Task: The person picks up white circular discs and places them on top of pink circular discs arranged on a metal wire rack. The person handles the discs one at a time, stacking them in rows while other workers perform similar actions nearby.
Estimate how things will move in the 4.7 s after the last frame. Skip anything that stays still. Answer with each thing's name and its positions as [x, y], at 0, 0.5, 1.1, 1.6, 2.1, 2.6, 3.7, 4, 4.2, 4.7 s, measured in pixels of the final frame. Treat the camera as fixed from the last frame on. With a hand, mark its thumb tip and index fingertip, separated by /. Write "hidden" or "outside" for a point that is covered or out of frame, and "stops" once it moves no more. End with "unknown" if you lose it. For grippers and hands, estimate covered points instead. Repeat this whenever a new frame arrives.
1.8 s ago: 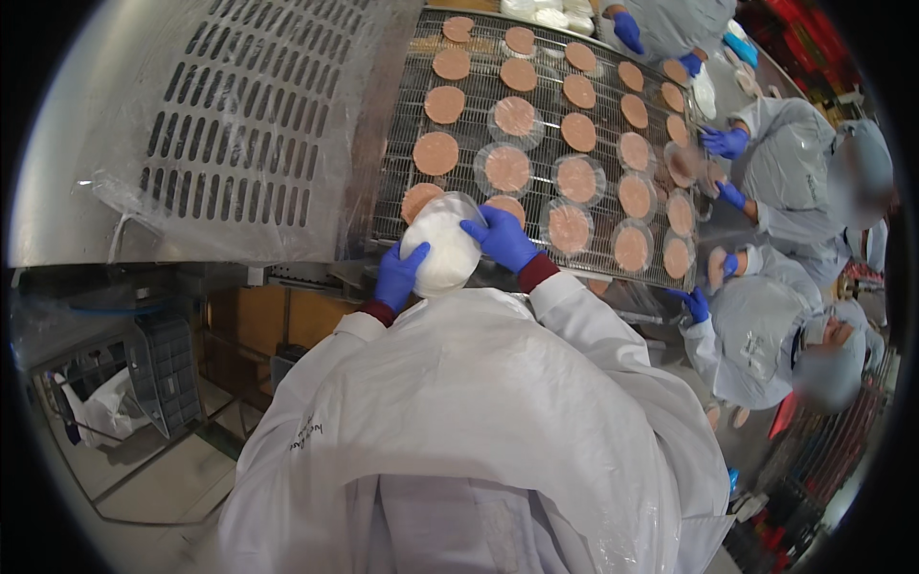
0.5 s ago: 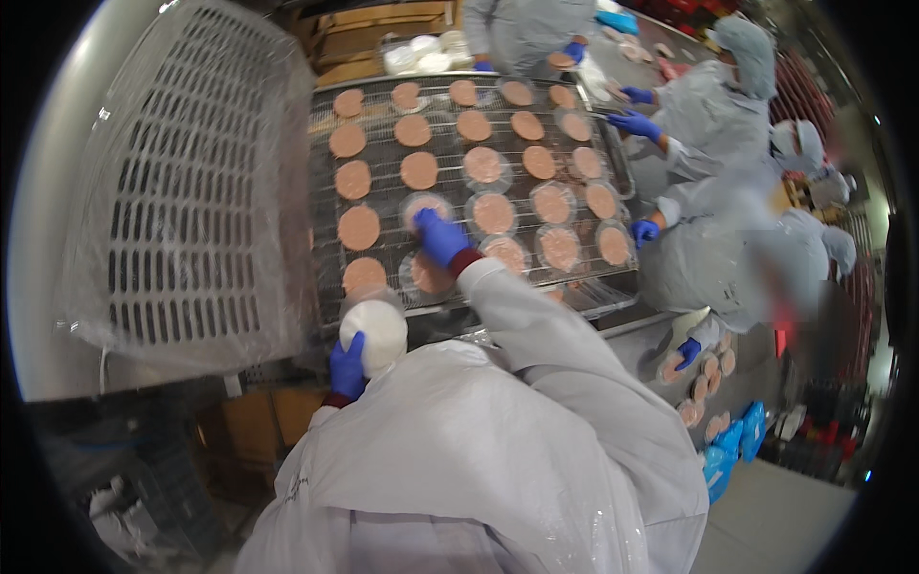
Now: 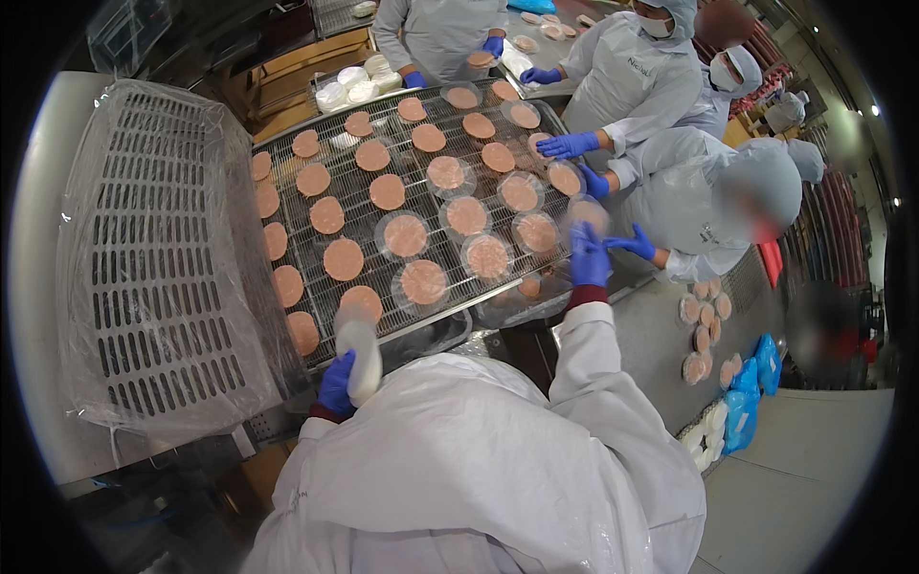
stack of white round sheets: [359, 356] [387, 344] [372, 345] [357, 370] [358, 345] [352, 357] [352, 339] [372, 291] [396, 282] [392, 312]
translucent round sheet: hidden [406, 314] [509, 192] stops
translucent round sheet: hidden hidden [371, 309] [440, 271] [530, 231] stops
translucent round sheet: hidden hidden hidden hidden [353, 312] [458, 212] stops
translucent round sheet: hidden hidden hidden hidden hidden [344, 253] [398, 235] stops
translucent round sheet: hidden hidden hidden hidden hidden hidden [384, 323] [448, 309] [461, 322] [459, 317]
left hand: [350, 354]/[360, 349] [380, 346]/[382, 337] [359, 343]/[355, 335] [346, 367]/[342, 362] [344, 345]/[337, 340] [339, 364]/[337, 361] [341, 347]/[341, 344] [358, 294]/[360, 287] [383, 279]/[392, 278] [381, 305]/[390, 299]
right hand: [580, 236]/[581, 228] [416, 326]/[409, 323] [382, 308]/[383, 300] [445, 287]/[430, 277] [365, 304]/[360, 297] [345, 259]/[345, 251] [410, 316]/[406, 318] [454, 305]/[455, 305] [468, 309]/[468, 304] [460, 313]/[458, 306]

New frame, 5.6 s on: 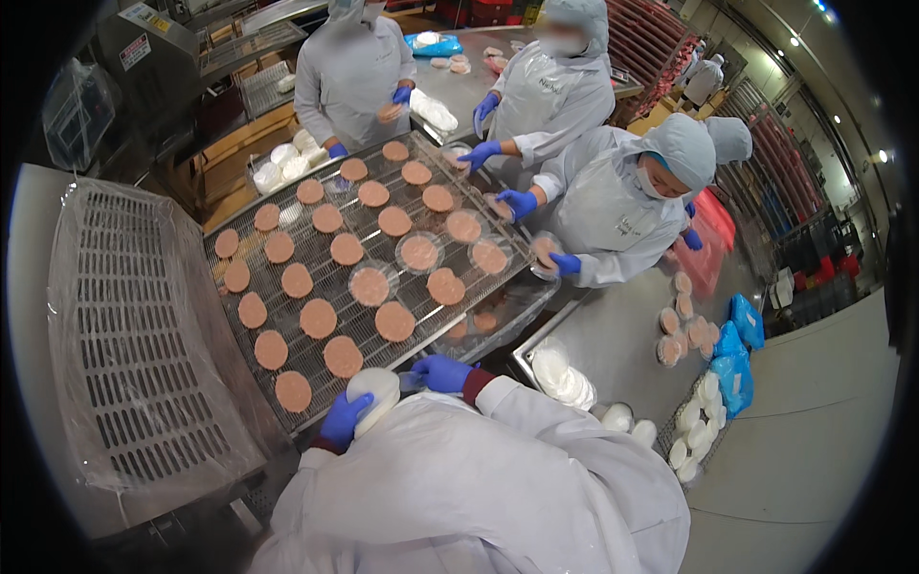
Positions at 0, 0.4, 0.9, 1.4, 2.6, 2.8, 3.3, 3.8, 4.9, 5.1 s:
stack of white round sheets: [372, 399] [366, 402] [357, 390] [334, 403] [342, 397] [328, 410] [332, 414] [318, 427] stops
translucent round sheet: [409, 380] [407, 360] [433, 274] [433, 274] [433, 274] [433, 274] [433, 274] hidden hidden hidden
translucent round sheet: hidden hidden [306, 368] [342, 295] [341, 291] [341, 291] [341, 291] [341, 291] [341, 291] hidden
translucent round sheet: hidden hidden hidden hidden [287, 368] [281, 344] [309, 305] stops
left hand: [369, 398]/[369, 389] [357, 400]/[358, 393] [342, 385]/[333, 380] [325, 412]/[323, 410] [329, 399]/[324, 395] [319, 419]/[318, 416] [322, 426]/[318, 422] [310, 435]/[309, 433] stops
right hand: [418, 380]/[411, 375] [436, 338]/[429, 339] [364, 362]/[366, 358] [385, 306]/[373, 298] [355, 365]/[354, 354] [334, 306]/[339, 311] [358, 387]/[353, 373] [315, 318]/[303, 312] [305, 359]/[300, 354] [340, 374]/[329, 365]

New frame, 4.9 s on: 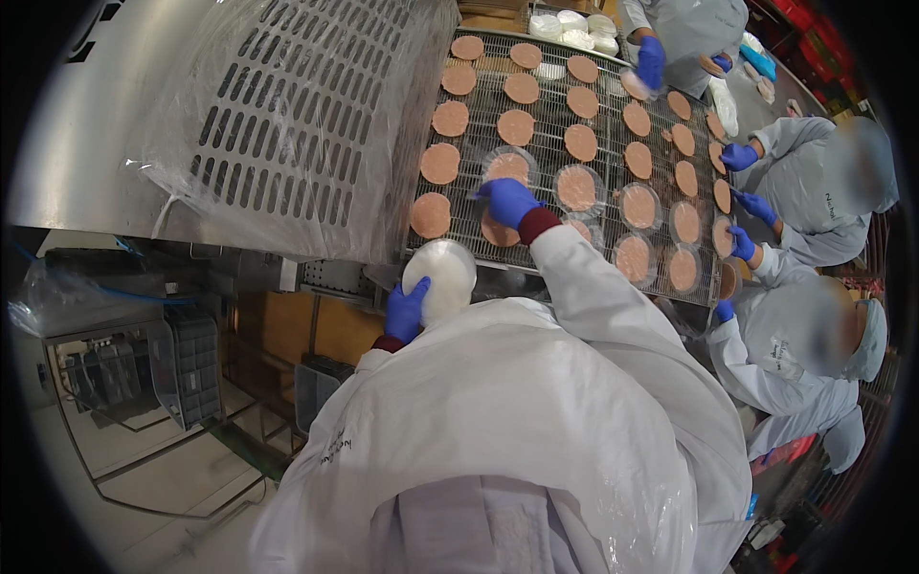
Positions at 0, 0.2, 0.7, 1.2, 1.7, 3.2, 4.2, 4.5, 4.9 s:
stack of white round sheets: [439, 281] [441, 275] [448, 270] [432, 275] [427, 276] [420, 277] [409, 281] [415, 272] [406, 279]
translucent round sheet: [492, 201] [520, 222] [609, 244] [609, 244] [609, 244] [609, 244] [609, 244] [609, 244] hidden
translucent round sheet: hidden hidden hidden [469, 197] [554, 231] stops
translucent round sheet: hidden hidden hidden hidden [431, 203] [535, 219] stops
translucent round sheet: hidden hidden hidden hidden hidden hidden [352, 242] [421, 176] [455, 159]
left hand: [428, 280]/[425, 275] [429, 274]/[426, 269] [437, 269]/[436, 264] [422, 273]/[420, 267] [416, 273]/[415, 269] [406, 277]/[403, 273] [398, 282]/[397, 277] [404, 275]/[402, 269] [395, 281]/[394, 277]
right hand: [487, 204]/[484, 194] [509, 245]/[506, 228] [505, 239]/[492, 227] [516, 203]/[507, 191] [458, 219]/[441, 202] [464, 158]/[467, 149] [419, 251]/[423, 248] [465, 178]/[461, 169] [424, 213]/[410, 203]

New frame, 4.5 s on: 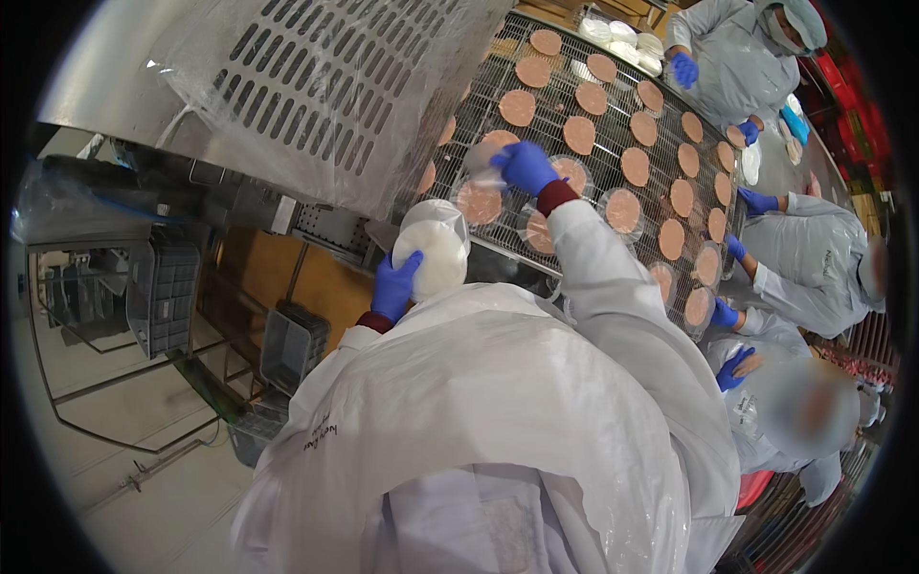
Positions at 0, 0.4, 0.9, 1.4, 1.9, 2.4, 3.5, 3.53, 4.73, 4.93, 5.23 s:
stack of white round sheets: [431, 254] [419, 259] [423, 259] [420, 257] [417, 257] [428, 251] [415, 246] [417, 244] [422, 235] [417, 237] [422, 229]
translucent round sheet: [487, 162] [567, 168] stops
translucent round sheet: hidden hidden [428, 214] [633, 210] stops
translucent round sheet: hidden hidden hidden hidden [440, 138] [566, 218] stops
translucent round sheet: hidden hidden hidden hidden hidden [433, 197] [580, 178] stops
translucent round sheet: hidden hidden hidden hidden hidden hidden hidden hidden [429, 196] [435, 179] [419, 198]
left hand: [419, 255]/[417, 248] [408, 259]/[405, 254] [412, 252]/[408, 247] [409, 255]/[405, 249] [406, 256]/[404, 252] [414, 243]/[414, 238] [404, 242]/[405, 237] [404, 241]/[404, 236] [406, 231]/[405, 224] [403, 235]/[403, 229] [404, 226]/[405, 219]
right hand: [501, 166]/[499, 155] [452, 193]/[439, 178] [447, 213]/[445, 210] [456, 191]/[445, 181] [451, 155]/[445, 141] [449, 198]/[440, 187] [425, 225]/[429, 220] [426, 222]/[430, 216] [440, 200]/[439, 190] [445, 166]/[444, 166] [434, 191]/[434, 186]

